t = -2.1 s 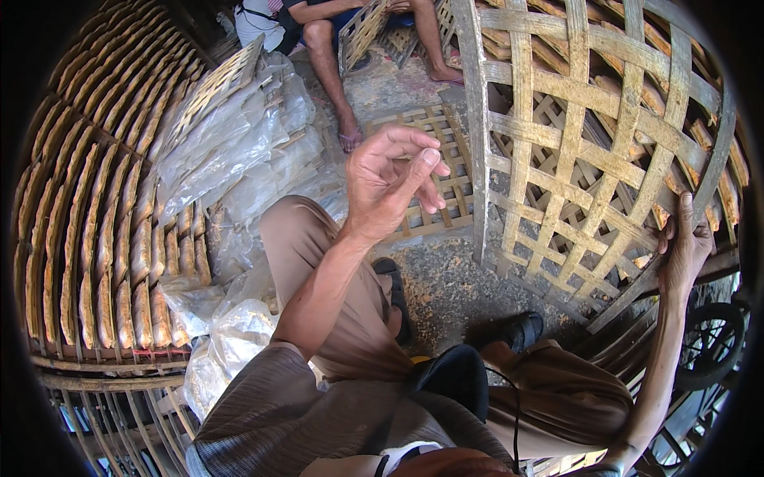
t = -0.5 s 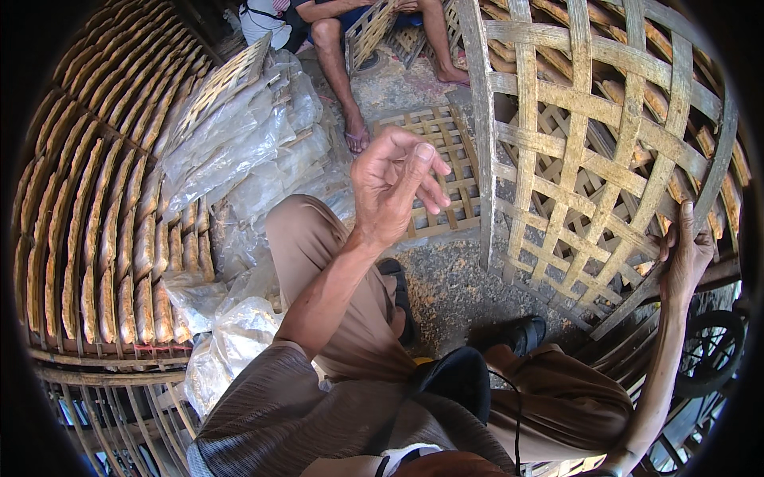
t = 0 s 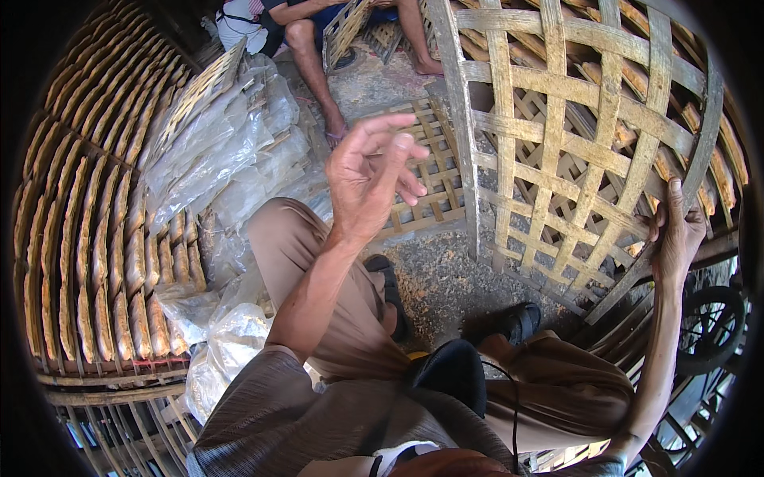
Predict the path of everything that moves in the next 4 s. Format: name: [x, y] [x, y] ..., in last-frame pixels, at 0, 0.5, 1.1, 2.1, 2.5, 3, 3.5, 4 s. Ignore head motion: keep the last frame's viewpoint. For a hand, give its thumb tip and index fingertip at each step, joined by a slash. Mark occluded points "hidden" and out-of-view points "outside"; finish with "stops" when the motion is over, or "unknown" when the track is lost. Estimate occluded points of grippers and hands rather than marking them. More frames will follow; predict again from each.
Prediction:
woven bamboo tray: [579, 149] [560, 158] [547, 159] [549, 141] [545, 140] [562, 150] [559, 147] [549, 141]
left hand: [405, 140]/[411, 138] [448, 164]/[451, 142] [431, 161]/[428, 141] [436, 159]/[438, 155] [356, 127]/[387, 138] [361, 125]/[392, 143] [361, 121]/[389, 141] [361, 121]/[388, 137]
right hand: [672, 180]/[666, 201] [679, 177]/[670, 196] [670, 173]/[658, 182] [658, 174]/[653, 189] [697, 178]/[654, 160] [702, 202]/[681, 174] [698, 194]/[677, 172] [672, 172]/[658, 175]

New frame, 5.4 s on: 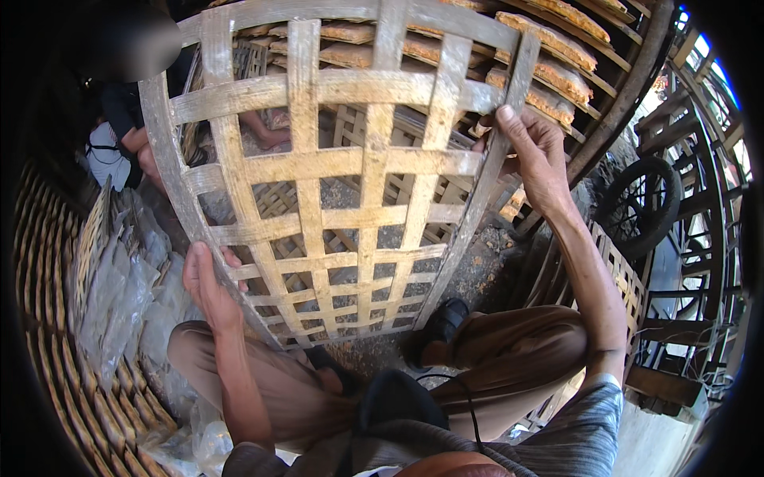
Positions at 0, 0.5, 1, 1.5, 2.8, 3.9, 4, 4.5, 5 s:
woven bamboo tray: [340, 179] [342, 183] [331, 201] [316, 201] [289, 199] [265, 205] [264, 208] [271, 212] [287, 203]
left hand: [194, 244]/[220, 244] [191, 238]/[218, 239] [186, 238]/[211, 236] [184, 236]/[208, 234] [175, 243]/[200, 238] [173, 254]/[202, 243] [169, 254]/[197, 244] [166, 254]/[194, 243] [181, 251]/[211, 243]
right hand: [493, 115]/[481, 122] [487, 121]/[474, 118] [461, 160]/[451, 138] [446, 169]/[437, 159] [437, 178]/[432, 136] [438, 165]/[445, 160] [443, 171]/[457, 171] [445, 167]/[440, 154] [400, 195]/[393, 180]

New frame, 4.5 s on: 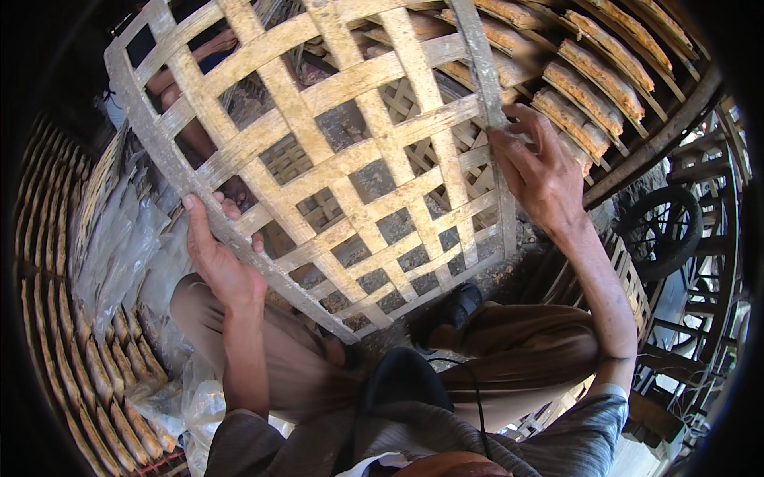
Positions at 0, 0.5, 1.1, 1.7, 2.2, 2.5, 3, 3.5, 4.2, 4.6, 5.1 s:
woven bamboo tray: [332, 161] [332, 147] [360, 187] [440, 147] [434, 173] [448, 195] [376, 239] stops
clear plastic sheet: hidden hidden hidden hidden hidden hidden [243, 383] [181, 412] [166, 404] [156, 417] [140, 397]
left hand: [181, 201]/[215, 193] [199, 199]/[235, 194] [204, 190]/[232, 184] [217, 175]/[226, 176] [127, 284]/[137, 282] [158, 396]/[157, 388] [205, 387]/[196, 380] [153, 408]/[154, 408] [124, 418]/[124, 415] [130, 438]/[129, 436] [156, 434]/[146, 425]
right hand: [501, 152]/[500, 137] [455, 172]/[449, 155] [525, 105]/[530, 96] [536, 107]/[537, 128] [497, 149]/[506, 152] [499, 121]/[506, 104] [392, 186]/[383, 179] [141, 334]/[119, 308] [128, 379]/[127, 365] [123, 364]/[119, 349] [89, 337]/[83, 331]

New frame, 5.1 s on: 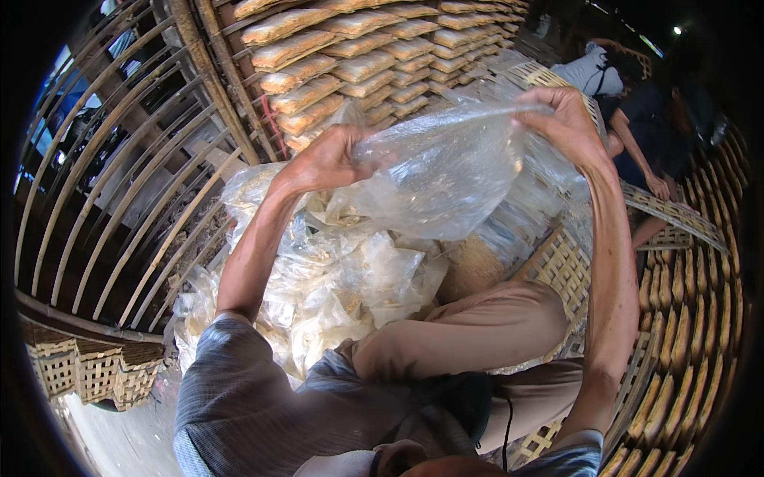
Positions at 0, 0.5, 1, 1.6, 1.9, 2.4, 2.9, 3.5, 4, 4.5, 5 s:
clear plastic sheet: [442, 167] [516, 137] [524, 138] [500, 116] [513, 129] [569, 122] [517, 92] [458, 125] [558, 167] [541, 154] [518, 143]
left hand: [387, 171]/[385, 154] [497, 129]/[495, 126] [486, 76]/[489, 78] [431, 50]/[428, 44] [520, 102]/[557, 31] [565, 60]/[543, 58] outside outside [557, 159]/[549, 141] [557, 144]/[549, 144] [488, 75]/[483, 78]
right hand: [512, 120]/[510, 108] [533, 143]/[538, 131] [549, 170]/[557, 160] [546, 158]/[551, 140] [545, 110]/[550, 88] [591, 140]/[591, 137] [550, 139]/[557, 133] [545, 171]/[547, 165] [591, 156]/[593, 149] [560, 162]/[565, 153] [549, 155]/[549, 151]

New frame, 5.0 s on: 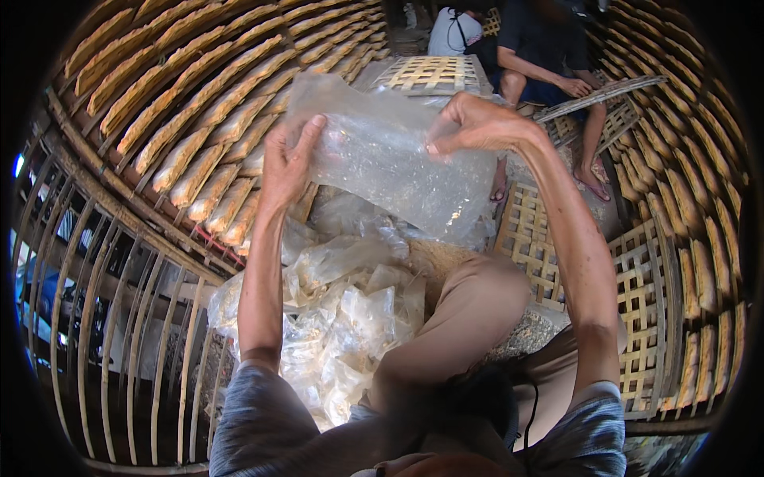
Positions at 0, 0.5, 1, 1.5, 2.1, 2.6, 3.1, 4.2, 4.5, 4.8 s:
clear plastic sheet: [388, 155] [357, 170] [404, 161] [444, 157] [427, 150] [432, 176] [416, 144] [430, 145] [435, 155] [445, 166]
left hand: [323, 119]/[328, 121] [258, 141]/[267, 138] [382, 133]/[370, 106] [425, 100]/[414, 90] [369, 81]/[366, 77] [395, 84]/[386, 79] [374, 57]/[368, 58] [368, 18]/[358, 19] [387, 26]/[378, 45] [449, 26]/[441, 35]
right hand: [422, 145]/[425, 139] [401, 145]/[407, 141] [417, 94]/[421, 81] [452, 128]/[459, 122] [480, 184]/[482, 171] [505, 146]/[508, 86] [488, 183]/[488, 174] [516, 190]/[515, 186] [517, 182]/[520, 171] [521, 151]/[517, 148]

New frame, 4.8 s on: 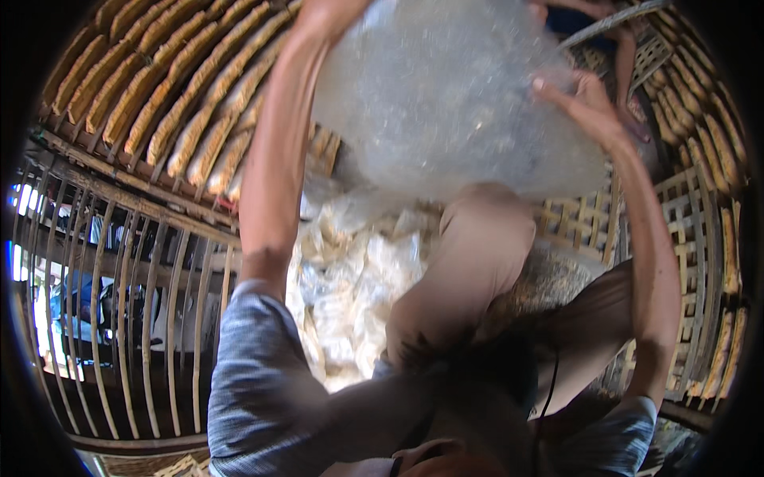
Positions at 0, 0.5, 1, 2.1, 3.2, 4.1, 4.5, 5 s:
woven bamboo tray: [683, 268] [683, 268] [683, 268] [683, 268] [670, 245] [730, 165] hidden [649, 117]
clear plastic sheet: [448, 101] [526, 119] [610, 230] [583, 178] [586, 184] [586, 184] [586, 184] hidden
left hand: outside [458, 56]/[458, 42] [567, 193]/[572, 196] [543, 252]/[549, 248] [466, 257]/[467, 253] [553, 134]/[554, 140] [555, 81]/[579, 47] [518, 51]/[539, 77]
right hand: [535, 79]/[534, 77] [618, 85]/[617, 94] [670, 226]/[671, 224] [621, 201]/[623, 199] [689, 299]/[700, 299] unknown

